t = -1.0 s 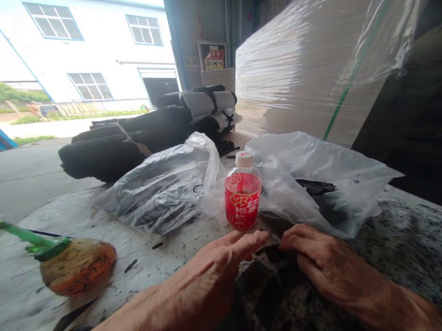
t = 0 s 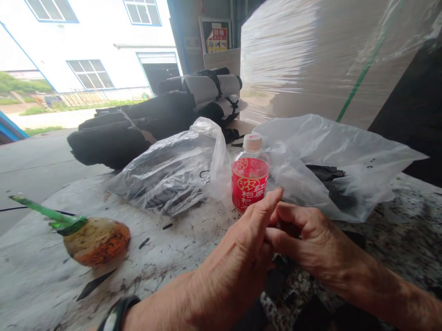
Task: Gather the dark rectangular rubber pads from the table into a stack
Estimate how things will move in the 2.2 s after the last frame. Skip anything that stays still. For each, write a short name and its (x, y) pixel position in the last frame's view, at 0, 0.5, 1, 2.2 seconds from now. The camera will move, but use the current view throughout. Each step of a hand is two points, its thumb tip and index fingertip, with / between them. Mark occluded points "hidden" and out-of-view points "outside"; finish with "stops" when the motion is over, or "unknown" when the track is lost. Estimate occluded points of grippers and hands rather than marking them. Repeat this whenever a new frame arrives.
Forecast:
dark rectangular rubber pad: (266, 233) (267, 236) (261, 240) (243, 263)
left hand: (269, 249)/(285, 200) (263, 256)/(270, 210) (264, 244)/(265, 216) (236, 296)/(244, 293)
right hand: (263, 233)/(264, 245) (274, 242)/(284, 254) (264, 255)/(254, 243) (254, 252)/(260, 265)

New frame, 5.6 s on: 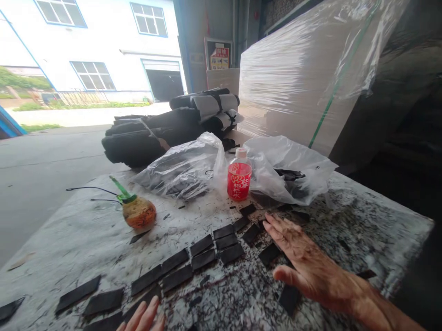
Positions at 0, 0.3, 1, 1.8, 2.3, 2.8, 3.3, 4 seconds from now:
right hand: (271, 269)/(262, 223) (270, 279)/(262, 235) (271, 283)/(262, 239) outside unknown

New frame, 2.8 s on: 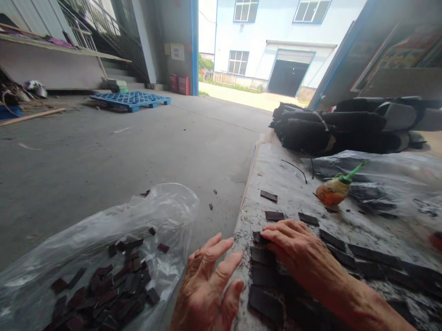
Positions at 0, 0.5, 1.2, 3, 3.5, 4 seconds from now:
dark rectangular rubber pad: (260, 238) (261, 239) (259, 257) hidden hidden hidden
dark rectangular rubber pad: hidden hidden hidden hidden (318, 330) (309, 315)
left hand: (234, 281)/(242, 259) (228, 274)/(237, 257) (227, 276)/(237, 261) unknown
right hand: (270, 245)/(258, 238) (271, 244)/(265, 238) (270, 263)/(266, 256) unknown

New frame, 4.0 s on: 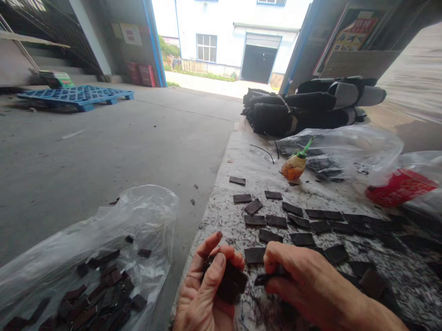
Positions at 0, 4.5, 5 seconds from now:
dark rectangular rubber pad: (276, 222) (263, 218) (264, 219)
right hand: (276, 283)/(268, 277) (266, 226)/(258, 219) (267, 229)/(261, 221)

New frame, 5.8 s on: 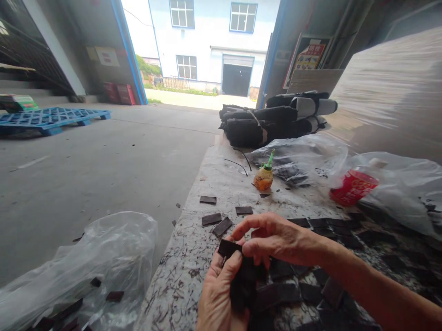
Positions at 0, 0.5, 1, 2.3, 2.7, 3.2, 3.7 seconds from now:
dark rectangular rubber pad: (230, 249) (231, 250) (229, 248) (235, 244) (224, 230) hidden hidden
dark rectangular rubber pad: (246, 251) (249, 271) (249, 269) hidden hidden hidden hidden
dark rectangular rubber pad: hidden (273, 249) (281, 246) (258, 246) (249, 224) (206, 201) (202, 298)
dark rectangular rubber pad: hidden hidden hidden hidden (292, 240) (292, 240) (241, 280)
left hand: (243, 248)/(231, 234) (241, 254)/(229, 239) (240, 251)/(229, 236) (257, 243)/(248, 254) (243, 226)/(233, 230) (201, 217)/(203, 221) (235, 292)/(225, 306)
right hand: (244, 252)/(235, 245) (281, 251)/(267, 247) (286, 256)/(283, 249) (266, 253)/(264, 251) (274, 224)/(276, 231) (275, 233)/(270, 233) (243, 295)/(247, 319)

